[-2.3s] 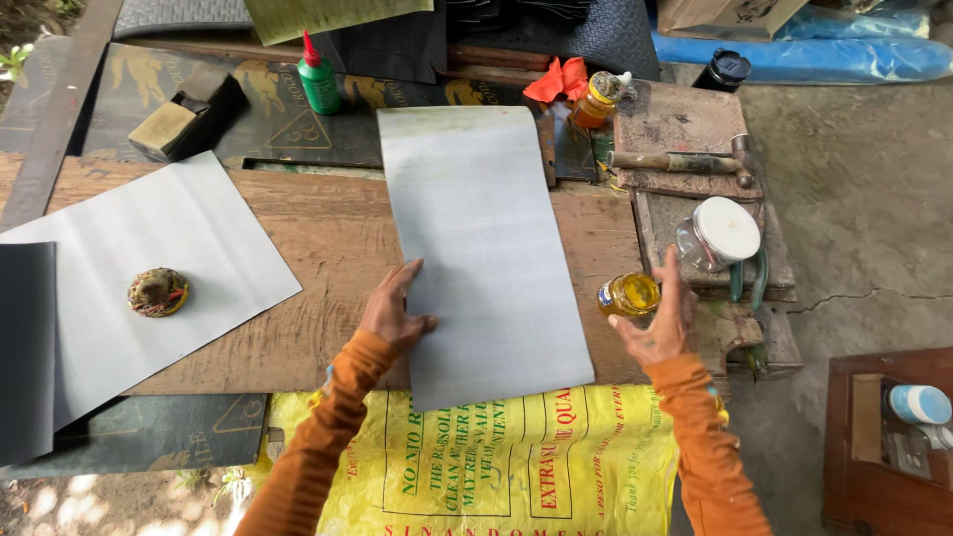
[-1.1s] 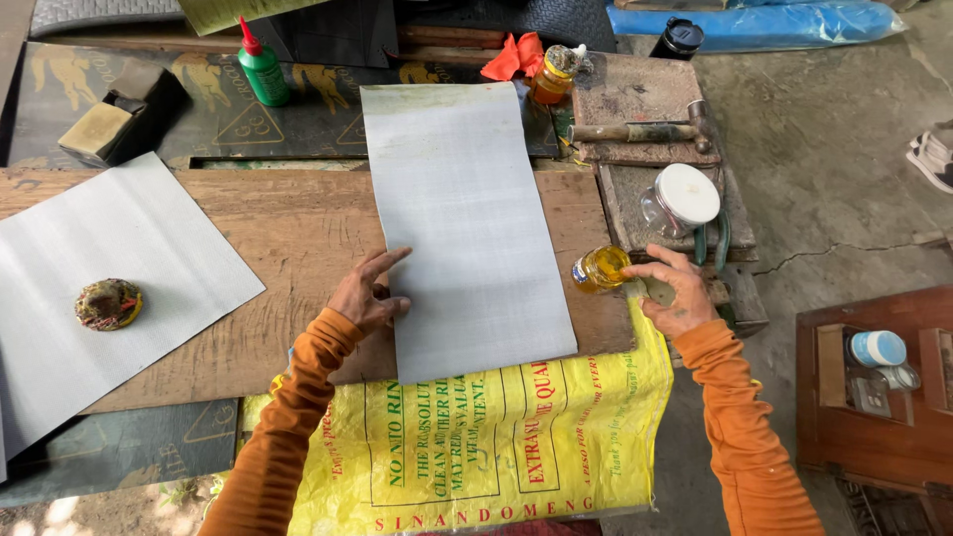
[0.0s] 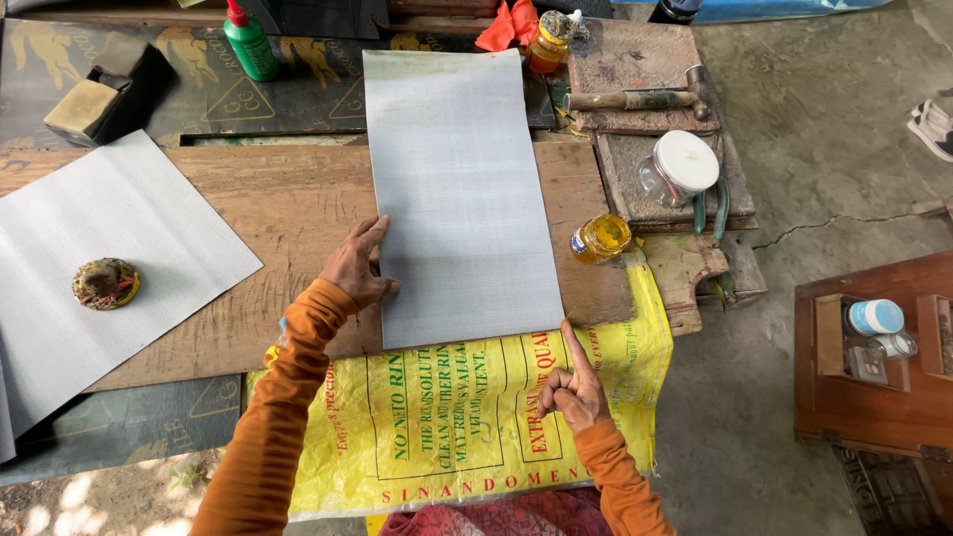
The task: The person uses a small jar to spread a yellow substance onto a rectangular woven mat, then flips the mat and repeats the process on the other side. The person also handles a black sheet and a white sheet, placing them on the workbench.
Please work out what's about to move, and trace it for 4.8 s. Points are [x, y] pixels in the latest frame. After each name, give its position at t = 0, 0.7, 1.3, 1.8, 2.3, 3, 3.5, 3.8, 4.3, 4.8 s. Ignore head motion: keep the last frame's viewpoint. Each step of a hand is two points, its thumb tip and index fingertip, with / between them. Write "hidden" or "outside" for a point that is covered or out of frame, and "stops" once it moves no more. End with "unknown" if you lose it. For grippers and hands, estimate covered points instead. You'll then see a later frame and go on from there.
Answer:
grey-white woven sheet with glue-coated edges: [459, 197] [456, 196] [451, 190] [449, 192] [449, 191] [454, 189] [425, 248] [401, 253] [450, 240] [437, 254]
small open glass jar of yellow glue: [600, 238] [600, 238] [600, 238] [600, 238] [600, 238] [600, 238] [600, 238] [616, 232] [631, 241] [563, 239]
left hand: [396, 290]/[384, 215] [393, 288]/[381, 216] [392, 287]/[378, 213] [389, 288]/[375, 214] [389, 288]/[375, 215] [389, 285]/[376, 211] [330, 301]/[354, 240] [267, 234]/[293, 231] [350, 185]/[358, 189] [336, 220]/[331, 168]
right hand: [559, 396]/[568, 326] [539, 403]/[542, 328] [477, 409]/[462, 331] [425, 422]/[390, 340] [418, 417]/[384, 342] [579, 392]/[561, 326] [604, 284]/[664, 227] [599, 245]/[652, 175] [618, 254]/[699, 175] [549, 253]/[592, 175]

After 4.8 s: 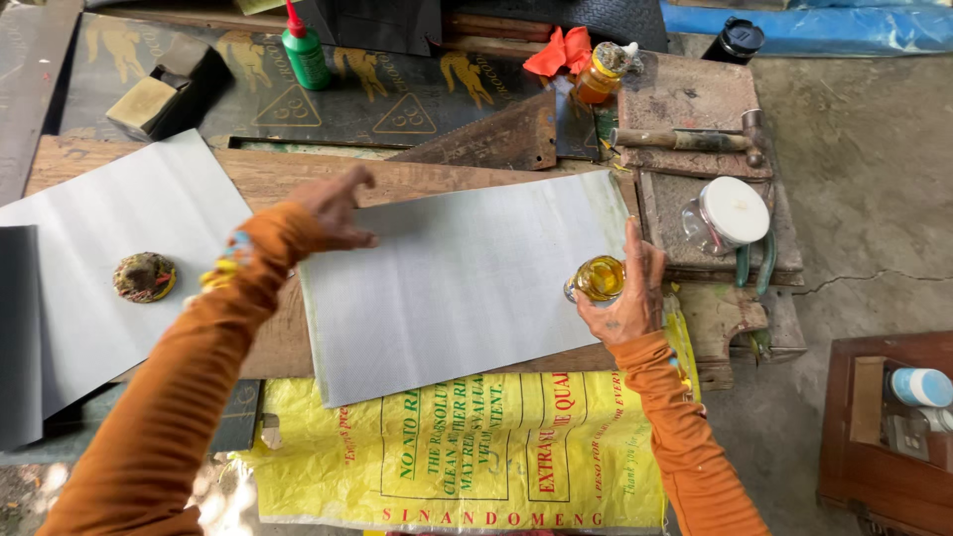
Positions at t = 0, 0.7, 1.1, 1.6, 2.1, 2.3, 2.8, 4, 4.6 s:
grey-white woven sheet with glue-coated edges: [465, 283] [435, 293] [479, 278] [476, 277] [470, 282] stops
small open glass jar of yellow glue: [596, 280] [631, 304] [623, 288] [621, 287] [625, 290] [621, 291] stops
left hand: [369, 242]/[368, 190] [287, 303]/[272, 247] [342, 278]/[322, 216] [341, 277]/[328, 218] [330, 281]/[310, 219] [330, 280]/[317, 219] [325, 282]/[281, 216] [319, 318]/[294, 237] [319, 316]/[290, 240]
right hand: [579, 293]/[633, 220] [609, 316]/[692, 247] [604, 301]/[675, 226] [600, 298]/[667, 224] [606, 299]/[680, 229] [602, 302]/[666, 230] [653, 331]/[625, 300] [692, 375]/[689, 352] [640, 425]/[660, 358]

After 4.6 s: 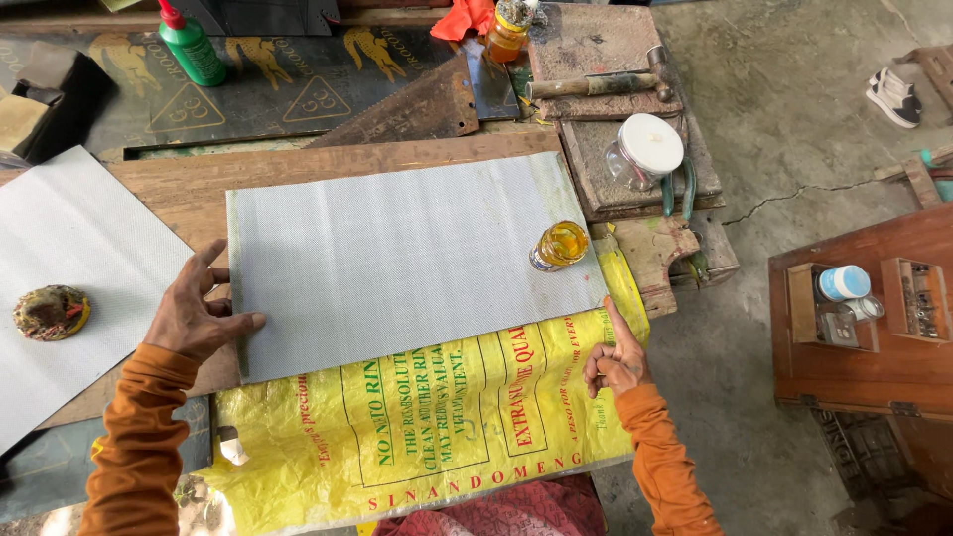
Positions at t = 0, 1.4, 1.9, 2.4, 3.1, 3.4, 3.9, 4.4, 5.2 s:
left hand: [264, 318]/[218, 245] [263, 320]/[235, 249] [261, 316]/[233, 250] [260, 320]/[235, 255] [256, 322]/[231, 254] [248, 325]/[223, 257] stops
right hand: [602, 366]/[610, 301] [558, 377]/[567, 311] [535, 379]/[528, 309] [532, 386]/[530, 316] [480, 404]/[461, 333] [562, 304]/[543, 279] [594, 289]/[569, 259] [621, 285]/[592, 267] [441, 421]/[436, 342]

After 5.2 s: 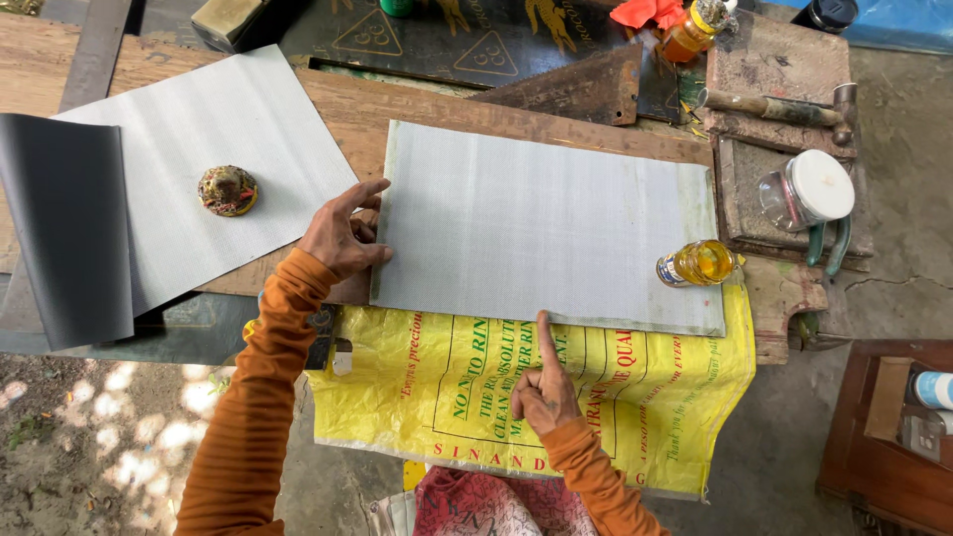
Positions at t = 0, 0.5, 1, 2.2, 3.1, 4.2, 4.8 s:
right hand: [529, 393]/[545, 318] [477, 392]/[477, 303] [417, 376]/[385, 297] [736, 305]/[710, 269] [574, 390]/[593, 319] [516, 377]/[536, 304] [455, 394]/[451, 302]

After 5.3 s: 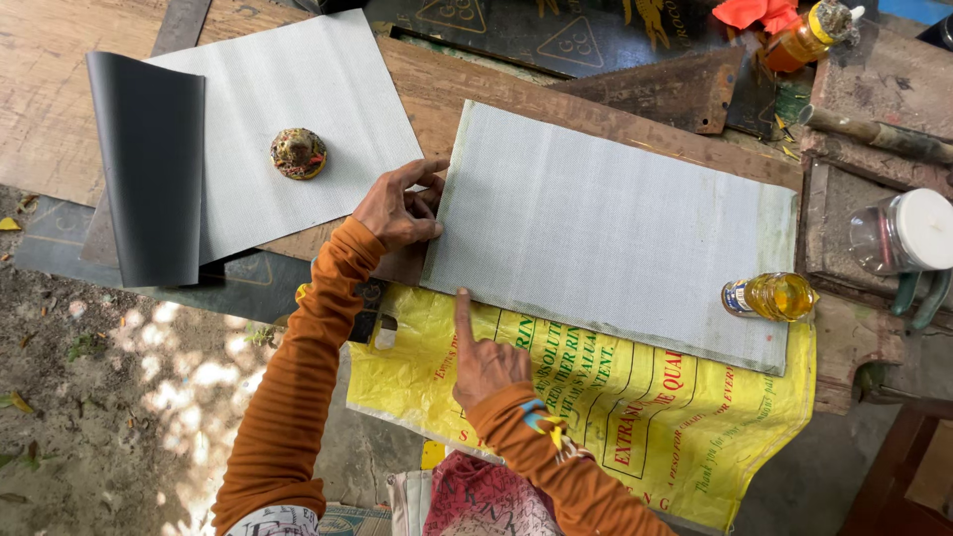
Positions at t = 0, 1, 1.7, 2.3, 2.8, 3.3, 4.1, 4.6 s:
grey-white woven sheet with glue-coated edges: [614, 238] [610, 238] [613, 241] [613, 242] [612, 241] [613, 237] [605, 245] [503, 184]
small open glass jar of yellow glue: [768, 296] [768, 296] [768, 296] [768, 296] [768, 296] [768, 296] [783, 310] [792, 249]
left hand: [435, 228]/[447, 162] [432, 231]/[443, 168] [434, 231]/[442, 167] [433, 232]/[440, 167] [431, 231]/[440, 167] [432, 229]/[438, 165] [439, 225]/[426, 156] outside
right hand: [472, 378]/[468, 290] [596, 414]/[610, 329] [593, 403]/[577, 327] [603, 404]/[602, 328] [584, 405]/[582, 328] [597, 389]/[596, 345] [760, 314]/[900, 275] [768, 260]/[880, 197]

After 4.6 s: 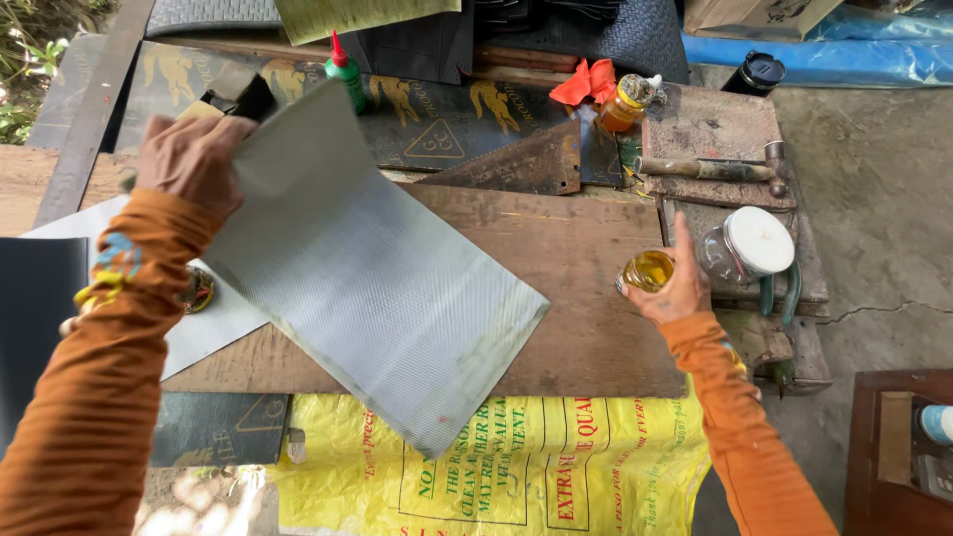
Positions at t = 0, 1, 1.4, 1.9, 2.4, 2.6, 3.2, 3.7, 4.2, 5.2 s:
grey-white woven sheet with glue-coated edges: [372, 275] [474, 249] [510, 234] [602, 214] [597, 188] [547, 199] [470, 307] [470, 311] [488, 303] [488, 300]
small open glass jar of yellow glue: [646, 272] [644, 235] [644, 235] [644, 235] [644, 235] [644, 235] [644, 235] [721, 227] [646, 304] [635, 313]
left hand: [232, 146]/[246, 135] [324, 266]/[309, 221] [463, 440]/[453, 410] [465, 407]/[492, 375] [446, 373]/[464, 333] [365, 328]/[360, 281] [324, 324]/[283, 265] [325, 328]/[285, 280] [355, 316]/[320, 256] [359, 312]/[323, 257]
right hand: [629, 287]/[689, 217] [554, 79]/[574, 37] [562, 99]/[588, 85] [602, 108]/[623, 55] [639, 142]/[661, 54] [694, 171]/[736, 78] [654, 328]/[732, 284] [703, 247]/[808, 193] [634, 317]/[709, 248] [625, 326]/[691, 258]

